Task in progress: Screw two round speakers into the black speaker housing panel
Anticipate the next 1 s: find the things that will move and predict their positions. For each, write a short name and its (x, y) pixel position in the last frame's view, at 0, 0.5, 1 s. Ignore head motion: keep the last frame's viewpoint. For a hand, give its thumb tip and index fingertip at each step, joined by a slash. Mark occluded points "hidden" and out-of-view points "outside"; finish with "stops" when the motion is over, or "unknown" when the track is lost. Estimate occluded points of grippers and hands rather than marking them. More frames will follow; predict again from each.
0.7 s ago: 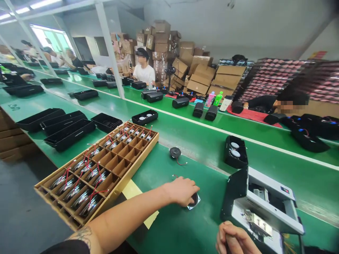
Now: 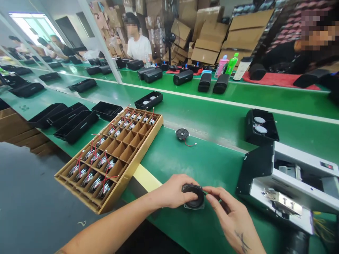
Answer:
round black speaker with metal frame: (194, 196) (192, 202) (193, 203)
left hand: (197, 198)/(200, 191) (197, 205)/(201, 201) (197, 207)/(196, 205)

